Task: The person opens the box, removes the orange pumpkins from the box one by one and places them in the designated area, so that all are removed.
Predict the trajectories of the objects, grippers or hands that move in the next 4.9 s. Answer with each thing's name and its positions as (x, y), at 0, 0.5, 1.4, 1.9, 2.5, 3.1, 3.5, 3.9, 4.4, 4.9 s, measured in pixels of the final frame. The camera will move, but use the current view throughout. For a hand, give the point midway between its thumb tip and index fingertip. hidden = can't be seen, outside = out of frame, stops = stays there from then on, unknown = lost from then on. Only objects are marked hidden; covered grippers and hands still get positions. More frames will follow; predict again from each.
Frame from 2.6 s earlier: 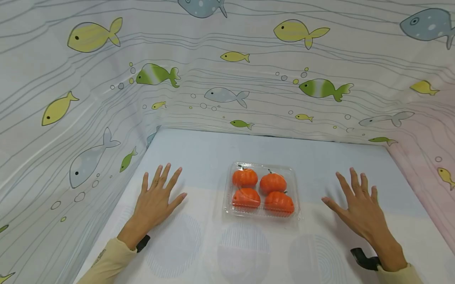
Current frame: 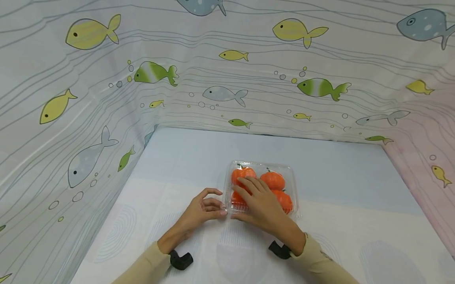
right hand: (228, 203) (229, 201) (229, 201) (234, 202) (255, 203) (271, 204) (276, 205) (279, 202) (283, 194) (284, 191)

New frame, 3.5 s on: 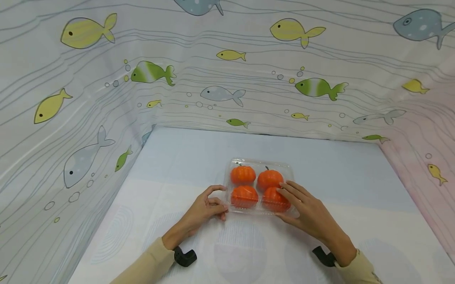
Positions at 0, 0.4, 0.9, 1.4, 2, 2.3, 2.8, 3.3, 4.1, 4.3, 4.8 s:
clear plastic clamshell box: (259, 188) (260, 186) (261, 185) (260, 186) (260, 186) (261, 183) (262, 177) (262, 172) stops
right hand: (273, 204) (277, 202) (281, 193) (282, 190) (295, 174) (299, 164) (306, 152) (302, 136) (287, 135) (286, 137) (284, 143)

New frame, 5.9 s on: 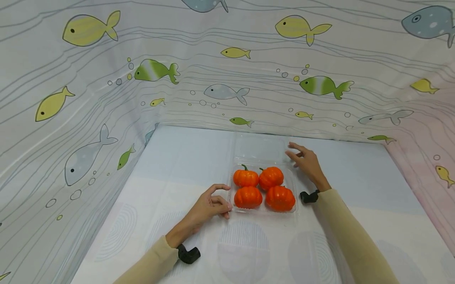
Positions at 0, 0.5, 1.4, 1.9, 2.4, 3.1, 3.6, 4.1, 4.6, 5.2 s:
right hand: (285, 148) (285, 149) (289, 163) (288, 171) (278, 184) (271, 201) (268, 205) (269, 202) (272, 203) (279, 197)

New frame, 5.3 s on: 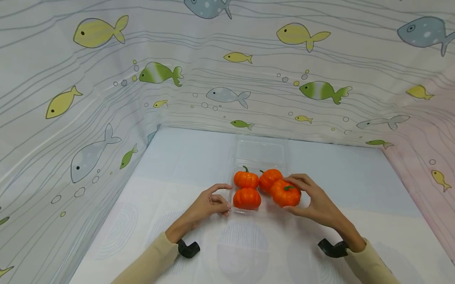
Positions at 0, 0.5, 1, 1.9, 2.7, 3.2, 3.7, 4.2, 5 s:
small orange pumpkin: (286, 194) (296, 189) (304, 183) (314, 175) (318, 166) stops
right hand: (280, 196) (290, 189) (299, 184) (310, 175) (314, 165) (316, 163) (317, 162) (318, 157) (305, 159)

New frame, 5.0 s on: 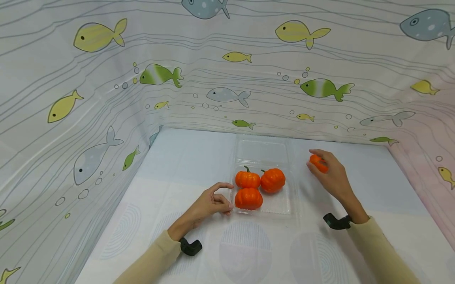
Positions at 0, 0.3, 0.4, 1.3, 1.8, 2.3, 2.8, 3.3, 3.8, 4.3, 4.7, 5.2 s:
small orange pumpkin: (249, 199) (249, 199) (249, 199) (249, 199) (249, 199) (247, 200) (248, 199) (255, 198) (266, 189) (276, 183) (283, 180) (291, 177)
right hand: (306, 158) (294, 164) (291, 165) (262, 184) (247, 194) (245, 196) (248, 194) (250, 197) (261, 190) (272, 183) (279, 181) (288, 178)

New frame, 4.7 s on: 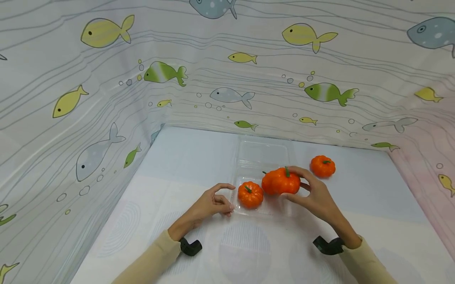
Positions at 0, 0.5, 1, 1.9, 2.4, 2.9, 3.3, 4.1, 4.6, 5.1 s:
small orange pumpkin: (286, 182) (294, 179) (303, 178) (322, 176) (335, 176) (346, 175) (352, 174) (354, 171) (353, 168) (349, 169)
right hand: (282, 183) (291, 181) (300, 180) (320, 178) (333, 175) (346, 174) (352, 174) (355, 170) (352, 166) (349, 167)

